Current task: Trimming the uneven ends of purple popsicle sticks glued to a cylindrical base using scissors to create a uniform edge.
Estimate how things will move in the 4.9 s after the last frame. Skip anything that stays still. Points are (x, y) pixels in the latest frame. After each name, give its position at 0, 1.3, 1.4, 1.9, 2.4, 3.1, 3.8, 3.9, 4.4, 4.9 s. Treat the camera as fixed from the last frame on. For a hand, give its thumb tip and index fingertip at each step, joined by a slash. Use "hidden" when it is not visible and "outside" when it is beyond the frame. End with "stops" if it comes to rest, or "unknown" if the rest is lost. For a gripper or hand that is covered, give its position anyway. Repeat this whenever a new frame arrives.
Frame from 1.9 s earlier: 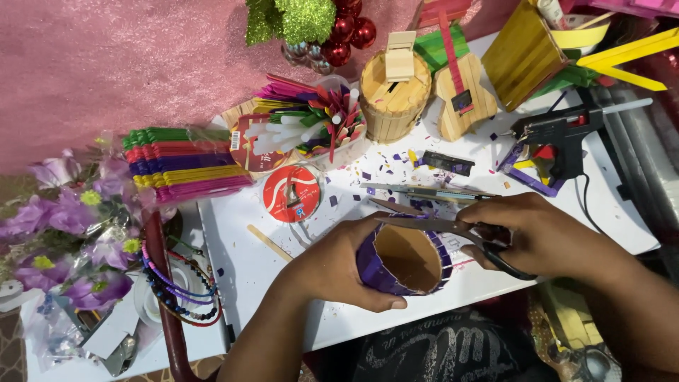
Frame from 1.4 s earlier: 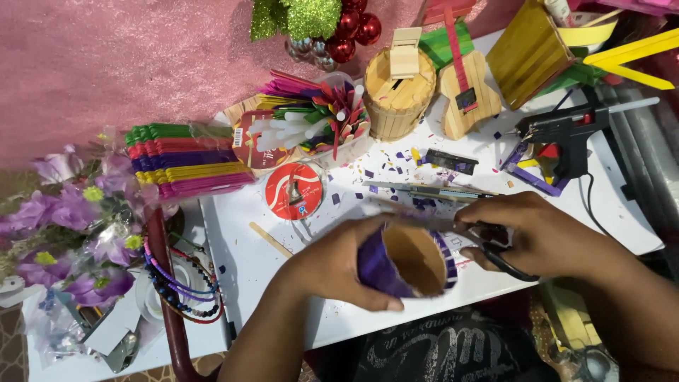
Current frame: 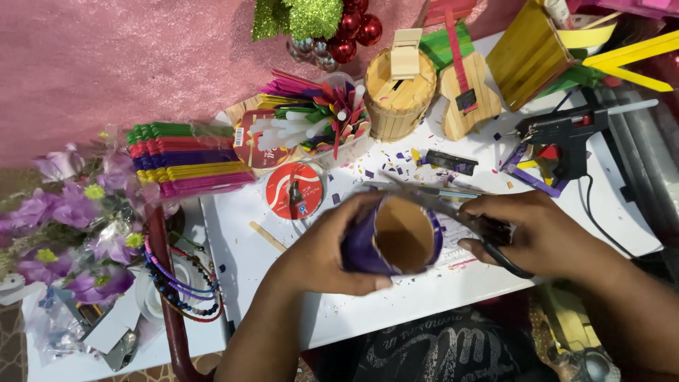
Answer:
purple popsicle-stick cup: (393, 237) (403, 265) (402, 265) (404, 248) (405, 253) (410, 268) (408, 247) (405, 239) (408, 261) (411, 279)
black-handled scissors: (456, 214) (459, 230) (460, 231) (454, 219) (459, 226) (455, 233) (459, 219) (457, 217) (461, 219) (461, 240)
left hand: (383, 286)/(389, 200) (384, 315)/(421, 245) (378, 315)/(422, 249) (402, 289)/(400, 207) (396, 302)/(413, 223) (397, 314)/(423, 238) (384, 286)/(405, 210) (381, 273)/(398, 201) (399, 297)/(410, 215) (391, 325)/(428, 245)
right hand: (466, 251)/(460, 219) (464, 264)/(459, 235) (465, 262)/(461, 234) (465, 256)/(456, 217) (467, 265)/(460, 224) (466, 267)/(454, 229) (470, 267)/(456, 221) (468, 270)/(453, 225) (470, 264)/(457, 216) (471, 272)/(457, 238)

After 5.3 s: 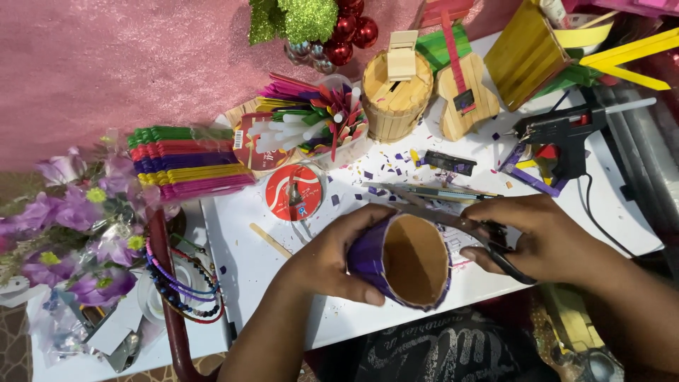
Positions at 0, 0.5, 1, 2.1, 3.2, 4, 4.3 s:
purple popsicle-stick cup: (400, 261) (402, 263) (402, 272) (399, 246) (410, 262) (402, 230) (402, 242)
black-handled scissors: (463, 224) (461, 229) (462, 228) (456, 220) (457, 228) (453, 206) (456, 218)
left hand: (377, 301)/(399, 216) (382, 305)/(407, 220) (368, 300)/(408, 229) (398, 285)/(401, 211) (401, 310)/(427, 242) (405, 283)/(391, 191) (402, 281)/(401, 205)
right hand: (466, 257)/(462, 223) (470, 276)/(457, 226) (471, 266)/(463, 226) (464, 252)/(459, 217) (468, 263)/(463, 229) (460, 245)/(459, 207) (468, 267)/(456, 216)

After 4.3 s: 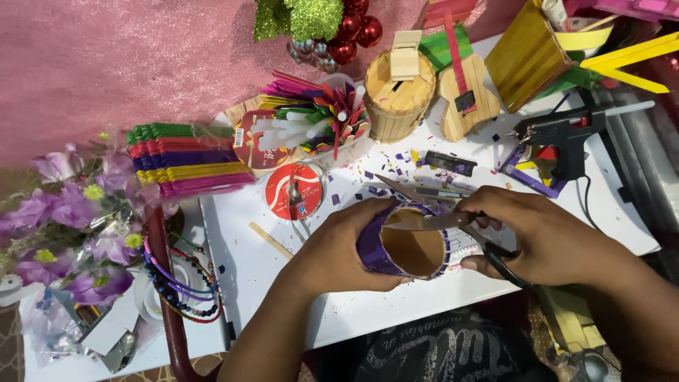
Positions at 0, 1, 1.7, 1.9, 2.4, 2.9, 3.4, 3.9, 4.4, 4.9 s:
purple popsicle-stick cup: (403, 242) (408, 267) (403, 236) (406, 251) (407, 264) (405, 268) (401, 251) (408, 265) (410, 270) (406, 251)
black-handled scissors: (457, 219) (457, 228) (455, 208) (453, 218) (459, 227) (461, 233) (468, 212) (462, 225) (468, 230) (467, 220)
left hand: (404, 280)/(403, 205) (400, 307)/(408, 233) (404, 273)/(394, 195) (397, 283)/(398, 204) (388, 299)/(401, 216) (384, 299)/(407, 238) (395, 303)/(392, 209) (400, 310)/(410, 215) (400, 312)/(411, 227) (395, 290)/(409, 213)
right hand: (469, 267)/(456, 217) (465, 263)/(453, 226) (458, 245)/(461, 207) (461, 251)/(456, 215) (465, 257)/(458, 225) (469, 257)/(463, 231) (477, 264)/(473, 218) (468, 275)/(458, 223) (476, 246)/(472, 224) (479, 273)/(463, 222)

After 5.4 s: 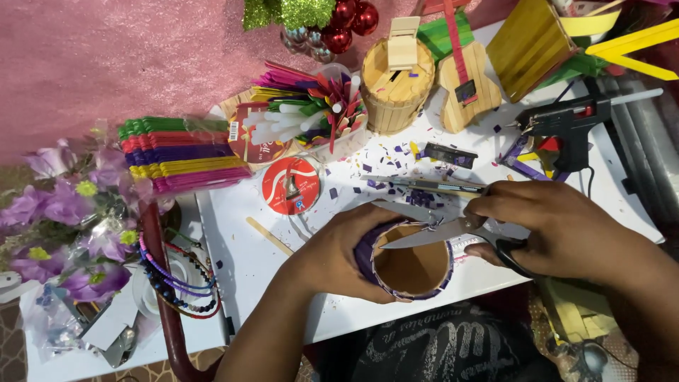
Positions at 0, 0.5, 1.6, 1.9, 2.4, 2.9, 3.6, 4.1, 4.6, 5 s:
purple popsicle-stick cup: (404, 259) (406, 260) (399, 240) (402, 249) (408, 263) (410, 261) (404, 256) (409, 264) (409, 261) (404, 251)
black-handled scissors: (466, 223) (474, 221) (467, 209) (460, 213) (454, 223) (457, 222) (469, 213) (460, 222) (469, 218) (474, 209)
left hand: (396, 298)/(410, 212) (404, 302)/(415, 220) (375, 296)/(391, 195) (386, 292)/(414, 214) (402, 311)/(415, 230) (406, 308)/(420, 228) (388, 302)/(402, 213) (402, 313)/(413, 219) (395, 310)/(417, 222) (383, 287)/(403, 208)
right hand: (476, 251)/(468, 217) (519, 231)/(483, 205) (478, 262)/(465, 211) (475, 267)/(457, 212) (465, 273)/(449, 217) (462, 258)/(455, 219) (477, 267)/(462, 215) (466, 260)/(458, 218) (475, 236)/(473, 215) (481, 270)/(462, 213)

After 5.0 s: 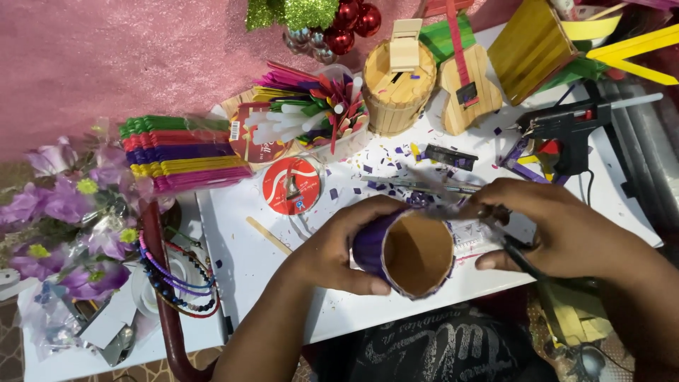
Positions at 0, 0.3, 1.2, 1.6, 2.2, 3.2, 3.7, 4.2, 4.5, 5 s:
purple popsicle-stick cup: (404, 253) (406, 258) (410, 274) (407, 260) (406, 251) (409, 253) (410, 257) (411, 258) (406, 261) (409, 256)
black-handled scissors: (474, 211) (461, 218) (465, 234) (467, 224) (459, 224) (465, 216) (458, 224) (463, 226) (467, 224) (461, 219)
left hand: (382, 288)/(403, 210) (387, 299)/(410, 213) (385, 308)/(423, 236) (377, 308)/(413, 221) (390, 295)/(420, 219) (389, 298)/(419, 220) (395, 290)/(422, 221) (393, 281)/(423, 223) (375, 315)/(408, 220) (389, 287)/(414, 215)
right hand: (481, 272)/(462, 215) (472, 272)/(458, 216) (476, 280)/(459, 233) (469, 254)/(467, 223) (469, 283)/(450, 224) (467, 266)/(466, 226) (471, 276)/(455, 220) (467, 262)/(466, 223) (468, 261)/(469, 226) (472, 280)/(458, 220)

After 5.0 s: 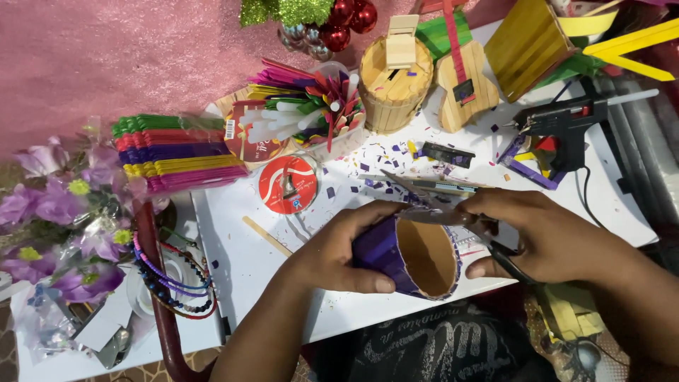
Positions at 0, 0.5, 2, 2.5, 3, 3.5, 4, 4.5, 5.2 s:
purple popsicle-stick cup: (408, 254) (408, 264) (415, 178) (403, 184) stops
black-handled scissors: (460, 216) (464, 220) (527, 203) (480, 246) (450, 240) (445, 250) (460, 247) (440, 253) (327, 278)
left hand: (389, 286)/(413, 213) (376, 279)/(416, 235) (427, 190)/(423, 141) (406, 258)/(404, 253) (399, 280)/(372, 265) (410, 267)/(405, 260) (329, 237)/(328, 212) (333, 254)/(341, 243) (345, 295)/(360, 254)
right hand: (472, 277)/(457, 218) (465, 263)/(465, 221) (519, 244)/(533, 204) (483, 282)/(484, 237) (469, 258)/(464, 228) (477, 264)/(458, 244) (482, 262)/(473, 239) (460, 271)/(451, 247) (417, 326)/(389, 293)

